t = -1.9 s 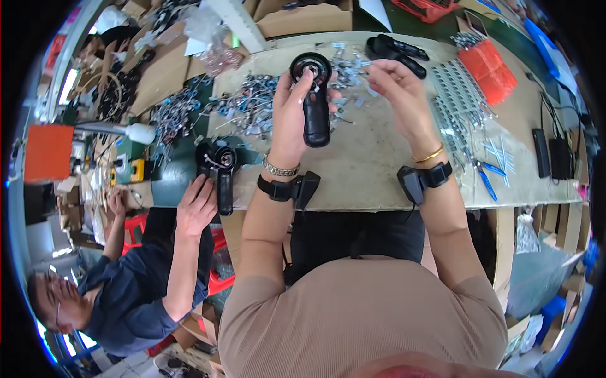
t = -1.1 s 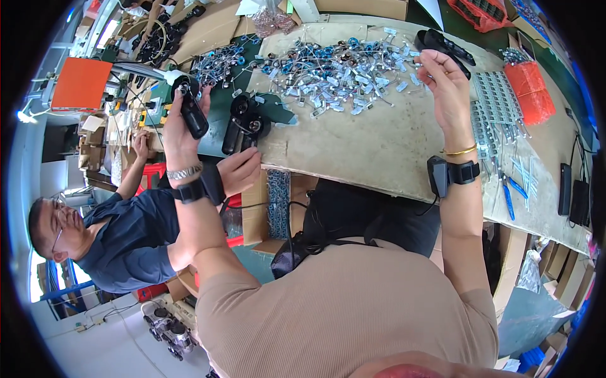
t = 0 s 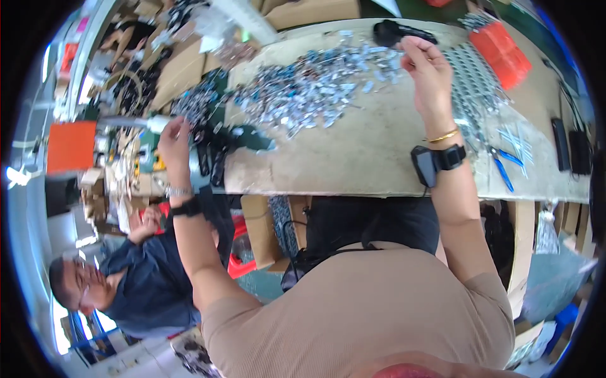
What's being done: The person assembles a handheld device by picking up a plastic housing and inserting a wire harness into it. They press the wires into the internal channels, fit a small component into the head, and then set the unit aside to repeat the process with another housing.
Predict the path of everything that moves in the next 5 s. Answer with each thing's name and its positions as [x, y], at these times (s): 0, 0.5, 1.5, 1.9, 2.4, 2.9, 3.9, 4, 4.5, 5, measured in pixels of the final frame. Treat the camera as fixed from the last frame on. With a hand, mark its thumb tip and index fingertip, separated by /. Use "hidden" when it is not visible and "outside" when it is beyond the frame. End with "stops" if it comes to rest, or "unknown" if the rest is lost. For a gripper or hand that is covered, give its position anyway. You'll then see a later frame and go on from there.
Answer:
black plastic handheld housing: [390, 37] [390, 37] [390, 37] [390, 37] [390, 37] [390, 37] [390, 37] [390, 37] [415, 35] [379, 43]
left hand: [189, 122]/[185, 116] [213, 115]/[212, 110] [188, 138]/[185, 130] [219, 145]/[217, 136] [223, 144]/[222, 134] [221, 144]/[222, 134] [306, 78]/[307, 63] [354, 61]/[355, 46] [395, 47]/[392, 25] [337, 64]/[320, 36]
right hand: [406, 44]/[404, 40] [414, 41]/[412, 37] [403, 45]/[399, 41] [400, 46]/[396, 43] [399, 47]/[394, 43] [397, 48]/[393, 44] [434, 41]/[433, 39] [431, 40]/[431, 38] [424, 41]/[423, 39] [379, 53]/[373, 47]

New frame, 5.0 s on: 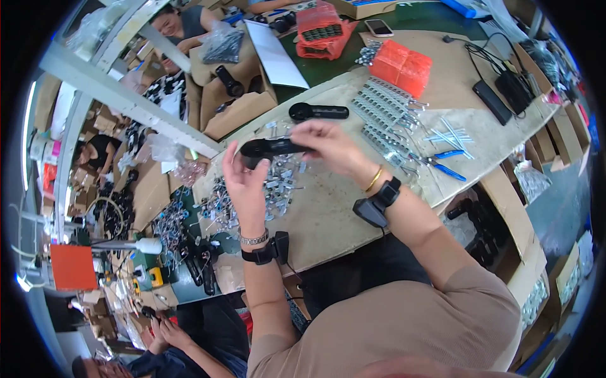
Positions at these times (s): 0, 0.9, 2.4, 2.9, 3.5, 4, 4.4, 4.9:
black plastic handheld housing: [273, 148] [261, 164] [277, 136] [277, 139] [254, 144] [251, 136] [264, 156] [263, 169]
thin wire harness with small board: hidden [321, 147] [300, 153] [298, 154] [246, 201] [206, 240] [273, 151] [287, 156]
left hand: [268, 161]/[247, 141] [259, 163]/[256, 159] [287, 161]/[268, 149] [288, 160]/[269, 150] [247, 155]/[249, 152] [237, 153]/[245, 151] [256, 163]/[255, 157] [271, 166]/[263, 162]
right hand: [298, 135]/[293, 131] [326, 140]/[330, 135] [306, 154]/[298, 143] [304, 157]/[297, 142] [235, 201]/[225, 200] [214, 239]/[207, 239] [280, 152]/[273, 137] [295, 161]/[289, 144]

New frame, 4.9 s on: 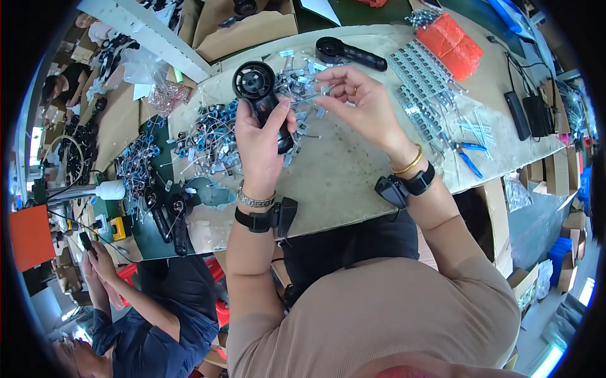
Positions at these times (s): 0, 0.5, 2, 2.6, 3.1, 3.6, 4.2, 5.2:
black plastic handheld housing: [265, 104] [289, 109] [280, 84] [261, 76] [325, 120] [306, 100] [264, 103] [256, 100]
thin wire harness with small board: [311, 95] [318, 85] [331, 79] [178, 197] [312, 39] [311, 61] [309, 88] [286, 114]
left hand: [288, 102]/[275, 95] [269, 94]/[300, 94] [301, 100]/[262, 87] [263, 80]/[260, 67] [318, 115]/[334, 91] [293, 98]/[316, 87] [266, 95]/[278, 85] [275, 104]/[262, 92]
right hand: [320, 103]/[316, 81] [335, 80]/[332, 60] [342, 81]/[341, 67] [190, 184]/[177, 177] [325, 43]/[323, 26] [344, 62]/[350, 55] [329, 99]/[337, 87] [309, 129]/[303, 123]

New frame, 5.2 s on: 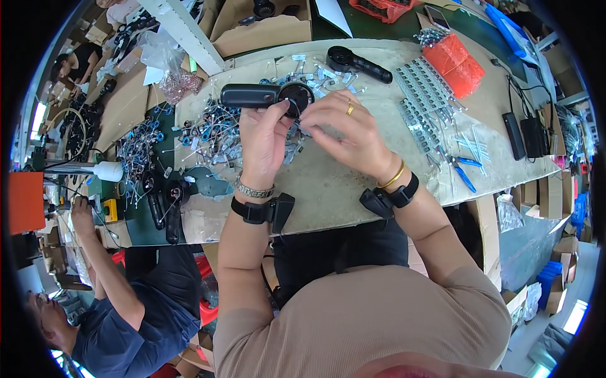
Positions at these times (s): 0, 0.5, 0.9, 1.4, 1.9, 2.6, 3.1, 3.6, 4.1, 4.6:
black plastic handheld housing: [267, 96] [268, 97] [264, 97] [277, 86] [278, 91] [281, 92] [283, 122] [299, 123] [250, 111] [217, 109]
thin wire harness with small board: [295, 112] [296, 113] [293, 114] [315, 101] [313, 103] [311, 104] hidden hidden hidden hidden
left hand: [284, 102]/[274, 89] [285, 102]/[274, 90] [282, 102]/[268, 90] [301, 105]/[277, 82] [306, 110]/[278, 83] [304, 111]/[278, 83] [271, 101]/[297, 86] [306, 105]/[315, 101] [238, 91]/[245, 81] [197, 97]/[200, 85]
right hand: [315, 128]/[311, 121] [314, 134]/[308, 129] [311, 133]/[306, 127] [317, 111]/[319, 98] [322, 101]/[321, 96] [324, 97]/[330, 80] [336, 111]/[324, 87] [345, 87]/[338, 67] [351, 91]/[352, 86] [280, 77]/[280, 71]

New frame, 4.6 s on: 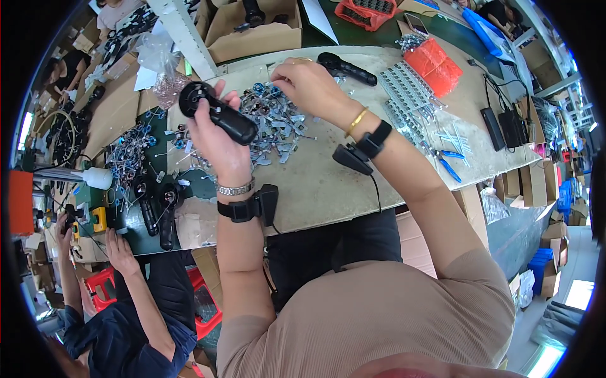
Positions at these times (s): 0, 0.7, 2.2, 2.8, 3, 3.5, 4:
black plastic handheld housing: [219, 112] [250, 112] [308, 135] [309, 136] [307, 136] [309, 134] [305, 137]
small round wired motor component: hidden [293, 80] [313, 109] stops
left hand: [200, 100]/[202, 89] [242, 94]/[242, 90] [318, 126]/[314, 102] [319, 130]/[317, 106] [319, 130]/[316, 107] [318, 129]/[314, 103] [313, 132]/[310, 105]
right hand: [278, 84]/[278, 78] [296, 88]/[298, 74] [327, 116]/[318, 103] [326, 114]/[320, 103] [325, 113]/[319, 101] [325, 115]/[321, 100] [323, 116]/[318, 104]

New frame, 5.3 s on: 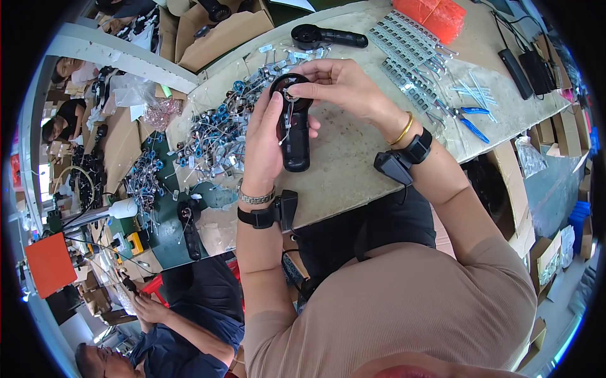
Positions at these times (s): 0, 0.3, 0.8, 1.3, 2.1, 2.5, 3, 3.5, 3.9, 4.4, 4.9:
black plastic handheld housing: [294, 123] [295, 124] [298, 123] [298, 121] [166, 203] [178, 229] [175, 232] [169, 236] stops
black plastic handheld housing: [328, 37] [328, 37] [328, 37] [328, 37] [328, 37] [328, 37] [328, 37] [330, 36] [324, 37] [251, 74] [208, 115]
small round wired motor component: [289, 95] [289, 95] [289, 96] [289, 93] [144, 193] hidden hidden hidden hidden hidden [163, 218]
left hand: [278, 93]/[294, 84] [279, 90]/[296, 83] [285, 93]/[293, 83] [286, 91]/[293, 83] [143, 189]/[150, 185] [160, 211]/[161, 219] [163, 243]/[141, 218] outside [384, 263]/[416, 248] [252, 81]/[265, 69] [186, 111]/[209, 91]
right hand: [294, 90]/[289, 78] [294, 91]/[289, 79] [295, 93]/[287, 78] [294, 90]/[286, 75] [317, 54]/[306, 52] [335, 39]/[326, 35] [350, 41]/[349, 34] [340, 61]/[341, 54] [332, 61]/[332, 57] [303, 86]/[286, 79] [300, 107]/[286, 95]

